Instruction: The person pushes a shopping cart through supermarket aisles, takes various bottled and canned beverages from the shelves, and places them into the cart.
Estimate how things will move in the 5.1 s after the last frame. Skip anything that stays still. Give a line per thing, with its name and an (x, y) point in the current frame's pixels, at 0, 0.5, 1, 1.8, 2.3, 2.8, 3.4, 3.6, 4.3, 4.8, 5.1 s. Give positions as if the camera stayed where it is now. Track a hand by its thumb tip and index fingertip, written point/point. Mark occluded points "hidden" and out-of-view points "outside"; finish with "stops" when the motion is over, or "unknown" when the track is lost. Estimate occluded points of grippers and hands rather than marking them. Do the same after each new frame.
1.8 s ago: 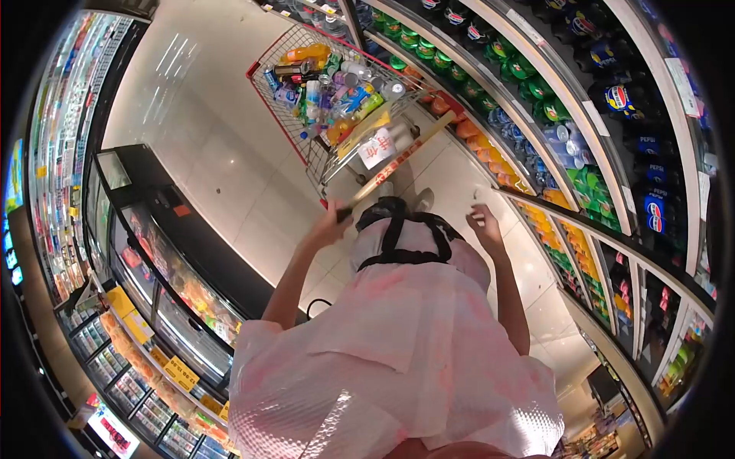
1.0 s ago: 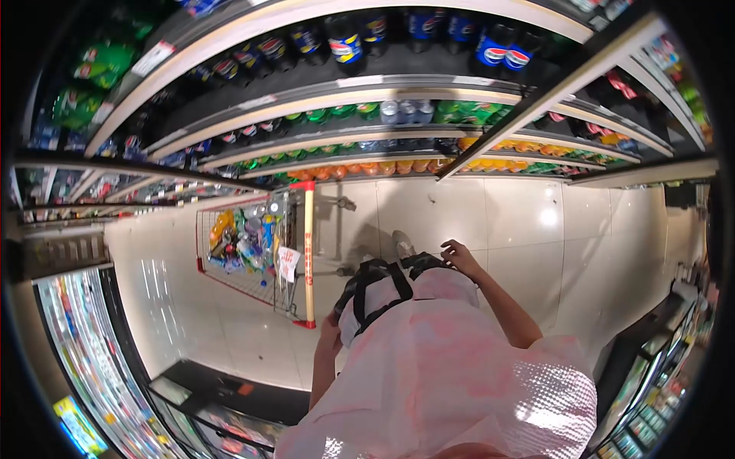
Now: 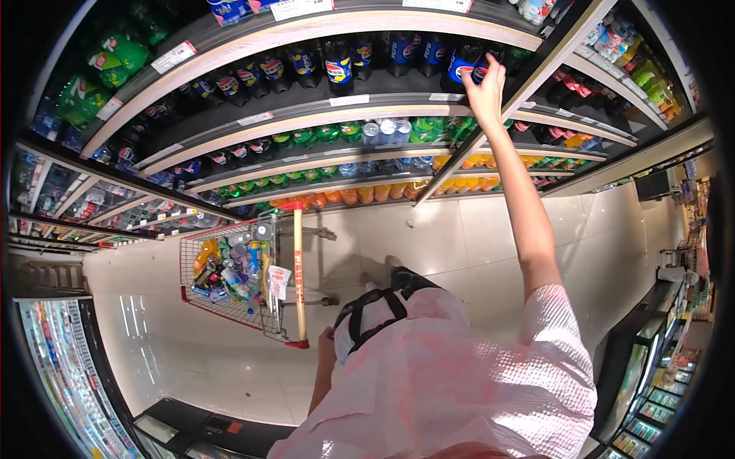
red-trimmed wire shopping cart: (243, 272) (243, 272) (243, 272) (243, 272) (243, 272) (234, 270) (205, 272) (179, 273) (144, 274) (128, 270) (118, 268)
Pepsi bottle with blue cap: (485, 69) (460, 67) (338, 191) (248, 297) (243, 297) (196, 290) stops
left hand: (343, 332)/(340, 334) (314, 334)/(311, 326) (345, 255)/(288, 235) (261, 299)/(251, 292) (266, 304)/(259, 298) (266, 332)/(278, 335) (239, 335)/(255, 337) (214, 333)/(231, 336) (167, 326)/(177, 330) (148, 320)/(155, 322) (152, 307)/(154, 308)
right hand: (461, 70)/(486, 58) (438, 70)/(463, 55) (323, 198)/(322, 152) (335, 270)/(335, 268) (324, 241)/(323, 238) (279, 212)/(290, 209) (251, 218)/(262, 216) (226, 224)/(239, 221) (196, 232)/(201, 229) (195, 252)/(200, 252) (139, 235)/(143, 235)

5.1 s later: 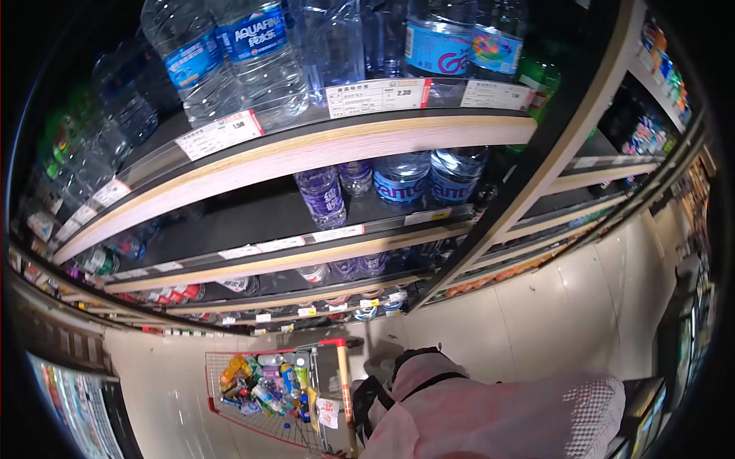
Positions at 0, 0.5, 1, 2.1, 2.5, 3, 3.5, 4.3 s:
red-trimmed wire shopping cart: (281, 392) (235, 394) (195, 416) stops
left hand: (340, 434)/(338, 434) (291, 369)/(291, 370) (270, 369)/(270, 370) (203, 399)/(203, 403) (189, 390)/(187, 393) outside/(286, 458) outside/(276, 457) (225, 424)/(233, 419)
right hand: (366, 342)/(368, 340) outside/(450, 456) outside (294, 458)/(302, 458) outside outside outside outside

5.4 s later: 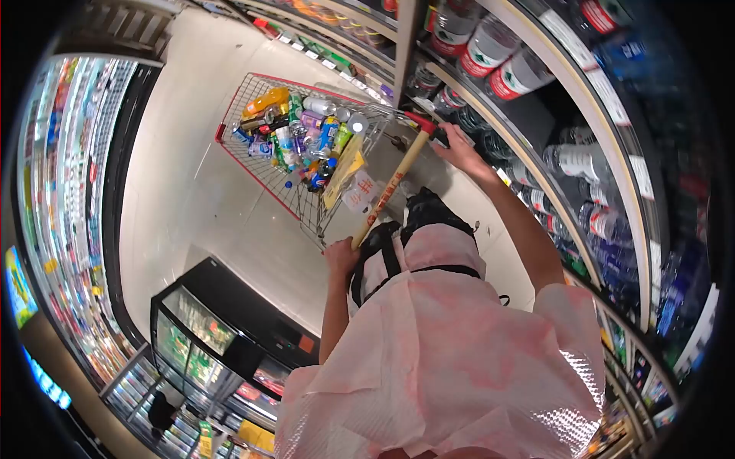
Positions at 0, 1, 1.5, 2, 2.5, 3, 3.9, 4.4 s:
red-trimmed wire shopping cart: (318, 155) (233, 106) (210, 93) (168, 70) (190, 81) (204, 83) (182, 61) (182, 67)
red drink cup with yellow lid: hidden outside outside (208, 43) (190, 104) (208, 105) (197, 100) (197, 100)
left hand: (355, 247)/(351, 244) (272, 177)/(267, 168) (242, 143)/(238, 138) (175, 83)/(181, 81) (189, 99)/(194, 100) (209, 109)/(209, 107) (208, 93)/(204, 86) (203, 101)/(203, 99)
right hand: (433, 144)/(440, 130) (315, 28)/(330, 18) outside (203, 52)/(209, 41) (197, 81)/(199, 77) (222, 98)/(228, 96) outside unknown

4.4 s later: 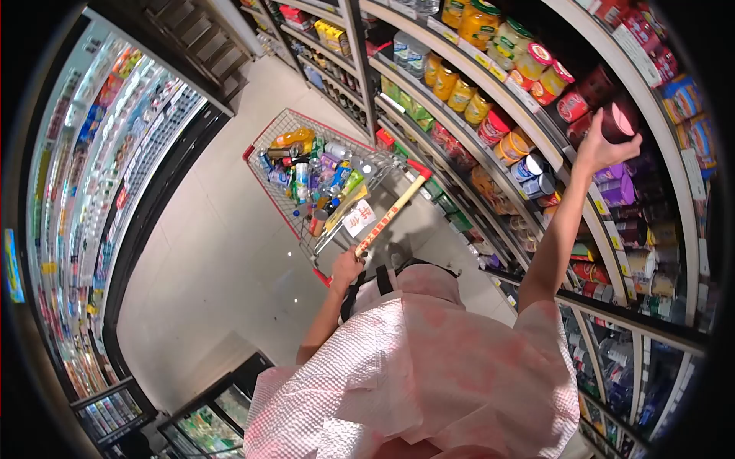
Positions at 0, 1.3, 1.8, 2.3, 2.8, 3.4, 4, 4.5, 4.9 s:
red-trimmed wire shopping cart: (328, 187) (318, 196) (312, 201) (315, 226) (342, 274) (396, 344) (457, 398) (483, 414) (504, 430)
dark red and pink drink cup: (617, 122) (319, 202) (340, 213) (338, 221) stops
left hand: (362, 259)/(358, 252) (322, 203)/(310, 209) (344, 218)/(335, 204) (304, 259)/(299, 259) (318, 308)/(315, 300) (376, 364)/(371, 359) (455, 421)/(443, 418) (477, 432)/(473, 432) (497, 443)/(494, 444)
right hand: (599, 105)/(636, 129) (381, 236)/(387, 224) (368, 261)/(376, 250) (361, 282)/(370, 279) (387, 321)/(395, 319) (441, 376)/(446, 368) (502, 426)/(499, 424) (506, 454)/(504, 452) outside

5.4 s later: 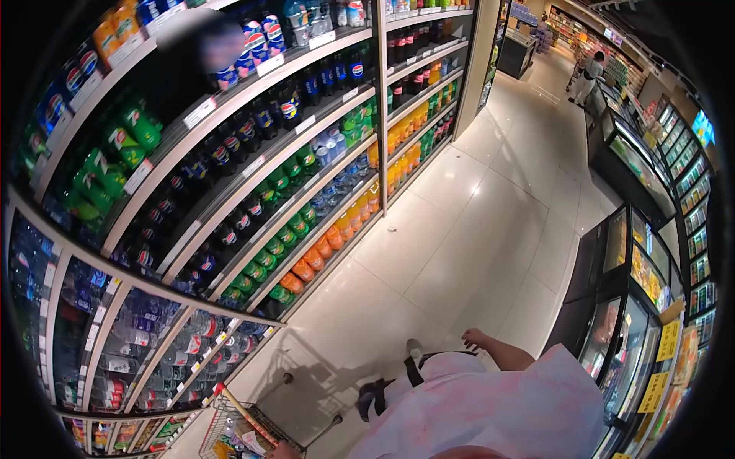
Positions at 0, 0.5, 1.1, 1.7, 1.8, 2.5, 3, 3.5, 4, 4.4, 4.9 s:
red-trimmed wire shopping cart: (241, 436) (281, 394) (339, 317) (393, 219) (401, 211) (457, 131) (415, 207) (429, 186) (446, 178) (469, 165) (482, 153)
Coca-Cola bottle with red label and yellow cap: hidden (421, 35) (421, 32) (434, 29) (443, 33) (462, 112) (430, 192) (420, 237) (445, 242) stops
left hand: (284, 440)/(273, 444) (328, 384)/(318, 391) (379, 291)/(369, 302) (427, 200)/(418, 208) (431, 192)/(423, 200) (476, 121)/(468, 125) (445, 188)/(442, 197) (435, 234)/(427, 244) (472, 192)/(474, 197) (488, 180)/(492, 183) (490, 139)/(491, 143)
right hand: (460, 337)/(460, 337) (440, 222)/(439, 225) (413, 38)/(418, 30) (427, 39)/(427, 29) (437, 39)/(436, 30) (448, 105)/(440, 111) (448, 170)/(442, 164) (466, 162)/(463, 159) (482, 163)/(479, 159) (497, 151)/(493, 149) (505, 134)/(502, 131)

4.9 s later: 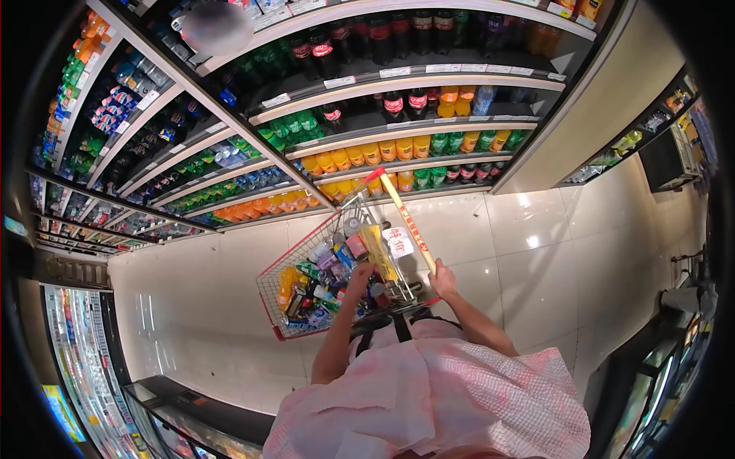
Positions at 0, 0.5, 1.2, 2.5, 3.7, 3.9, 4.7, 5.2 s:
red-trimmed wire shopping cart: (340, 270) (373, 251) (412, 237) (377, 233) (393, 227) (407, 230) (451, 217) (457, 207)
cola bottle with tan-red label and yellow cap: (423, 30) (423, 30) (423, 32) (388, 201) hidden hidden hidden hidden
purple-label soda bottle with yellow cap: (494, 31) (494, 31) (494, 31) (494, 31) (494, 31) (494, 31) (491, 31) (512, 71)
left hand: (372, 265)/(376, 270) (390, 54)/(387, 45) (437, 10)/outside (378, 189)/(365, 174) (402, 247)/(403, 244) (436, 146)/(439, 150) (498, 35)/(484, 27) (507, 67)/(484, 47)
right hand: (431, 275)/(437, 266) (462, 268)/(468, 263) (476, 258)/(480, 250) (400, 223)/(406, 199) (482, 229)/(489, 231) (484, 230)/(490, 232) (500, 222)/(505, 223) (518, 192)/(524, 191)

